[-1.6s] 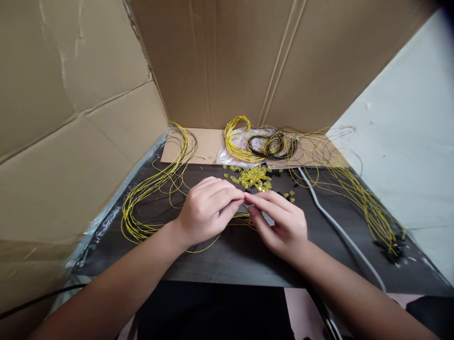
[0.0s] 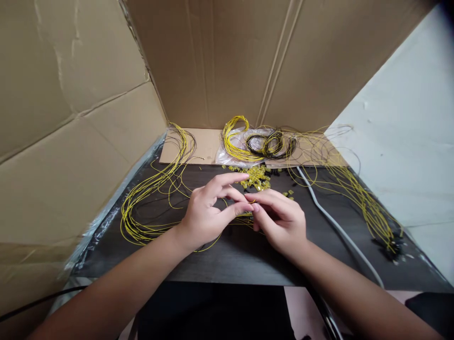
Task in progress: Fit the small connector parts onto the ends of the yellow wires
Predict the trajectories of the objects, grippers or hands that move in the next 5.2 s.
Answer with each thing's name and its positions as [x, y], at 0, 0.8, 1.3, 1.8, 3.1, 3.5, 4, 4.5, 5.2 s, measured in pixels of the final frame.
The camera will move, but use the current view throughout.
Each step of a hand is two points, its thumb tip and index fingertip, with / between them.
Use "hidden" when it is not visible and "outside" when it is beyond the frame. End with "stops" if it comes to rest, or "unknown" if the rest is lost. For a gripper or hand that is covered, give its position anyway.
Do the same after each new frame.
thin yellow wire: [209, 246] [208, 247] [204, 249] [206, 249] [217, 249] [217, 250] [248, 264] [255, 260] [254, 261]
left hand: [251, 209]/[246, 177] [243, 203]/[253, 184] [244, 203]/[255, 184] [246, 204]/[248, 181] [247, 202]/[255, 190] [250, 204]/[254, 199] [245, 200]/[249, 192] [247, 202]/[252, 194] [248, 206]/[254, 196]
right hand: [253, 209]/[245, 199] [251, 205]/[246, 203] [252, 201]/[250, 203] [253, 200]/[250, 202] [259, 200]/[258, 200] [259, 204]/[257, 203] [266, 204]/[262, 203] stops

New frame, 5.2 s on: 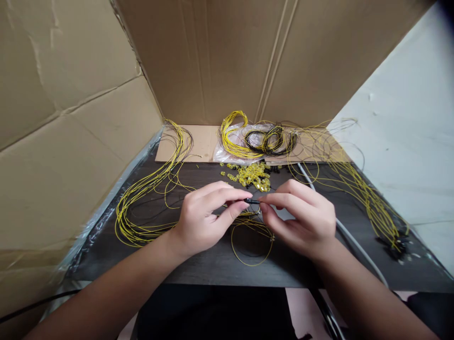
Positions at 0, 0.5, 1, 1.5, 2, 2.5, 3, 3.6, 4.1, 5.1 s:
thin yellow wire: [251, 265] [251, 263] [250, 263] [249, 264] [249, 264] [251, 263] [252, 260] [253, 254] stops
thin black wire: [250, 256] [246, 261] [246, 261] [245, 262] [244, 264] [242, 262] [236, 266] stops
left hand: [245, 206]/[251, 196] [242, 203]/[249, 194] [246, 207]/[254, 197] [247, 208]/[254, 196] [249, 218]/[257, 197] [245, 203]/[247, 192] [247, 207]/[247, 193] [246, 207]/[243, 197] [250, 214]/[243, 207] [248, 215]/[242, 205]
right hand: [264, 206]/[260, 202] [260, 206]/[259, 198] [259, 209]/[262, 208] [257, 215]/[259, 217] [254, 220]/[256, 219] [254, 209]/[254, 202] [262, 200]/[264, 204] [262, 204]/[258, 206] [264, 208]/[264, 214] [263, 211]/[263, 213]

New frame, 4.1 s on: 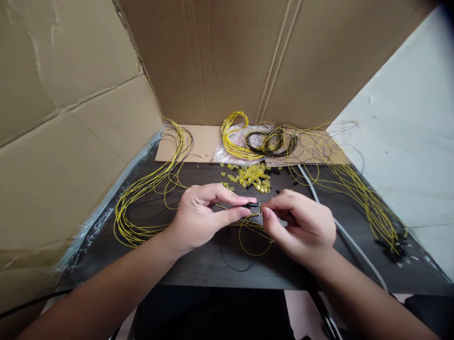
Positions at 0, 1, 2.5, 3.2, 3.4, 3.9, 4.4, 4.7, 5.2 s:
small black connector housing: [252, 205] [251, 207] [231, 199] [230, 202] hidden hidden hidden hidden hidden
thin yellow wire: [255, 255] [256, 254] [253, 257] [251, 255] [251, 255] [251, 261] [255, 262] [254, 265] [251, 265]
thin black wire: [238, 271] [238, 272] [235, 272] [234, 270] [234, 271] [234, 277] [236, 279] [237, 280] [234, 277]
left hand: [251, 216]/[244, 209] [249, 217]/[243, 207] [232, 201]/[234, 201] [242, 207]/[250, 196] [242, 207]/[249, 205] [241, 209]/[244, 210] [243, 216]/[242, 221] [246, 215]/[248, 207] [241, 212]/[244, 217]
right hand: [265, 210]/[265, 216] [264, 213]/[264, 215] [257, 204]/[259, 209] [256, 205]/[258, 209] [257, 204]/[259, 209] [251, 213]/[248, 206] [253, 215]/[248, 216] stops

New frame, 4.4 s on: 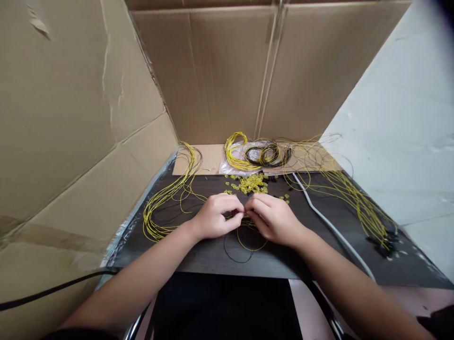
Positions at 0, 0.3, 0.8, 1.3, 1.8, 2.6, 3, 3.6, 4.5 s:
left hand: [243, 214]/[242, 217] [244, 212]/[246, 206] [240, 210]/[243, 214] [245, 216]/[245, 207] [242, 210]/[244, 210] [241, 212]/[245, 209] [240, 210]/[242, 211] [240, 212]/[241, 211] [229, 201]/[229, 202]

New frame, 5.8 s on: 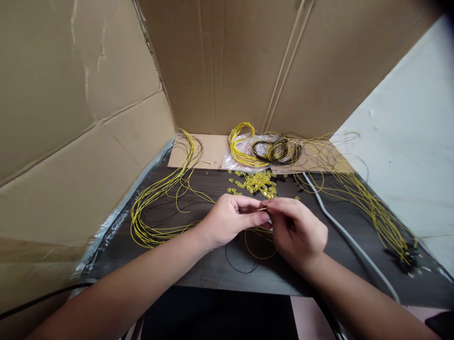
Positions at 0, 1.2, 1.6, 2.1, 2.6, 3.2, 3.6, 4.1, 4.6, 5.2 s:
left hand: [274, 221]/[276, 211] [271, 220]/[275, 202] [261, 209]/[265, 203] [258, 204]/[261, 199] [258, 207]/[262, 201] [260, 210]/[264, 202] [264, 215]/[268, 207] [264, 215]/[270, 206] [265, 217]/[272, 210] [266, 217]/[272, 212]
right hand: [271, 211]/[267, 208] [271, 215]/[271, 211] [276, 213]/[278, 208] [275, 212]/[276, 212] [274, 212]/[276, 212] [273, 212]/[275, 212] [271, 216]/[272, 216] [275, 219]/[273, 220] [272, 221]/[271, 223] [274, 220]/[274, 219]

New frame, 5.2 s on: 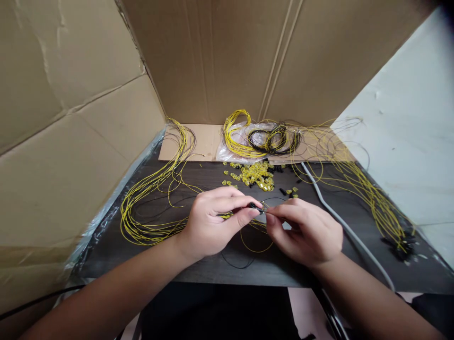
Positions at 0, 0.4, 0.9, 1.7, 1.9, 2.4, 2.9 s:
right hand: [269, 215]/[267, 215] [267, 210]/[266, 210] [265, 212]/[265, 212] [269, 218]/[267, 212] [267, 214]/[265, 214] [305, 332]/[281, 296] unknown

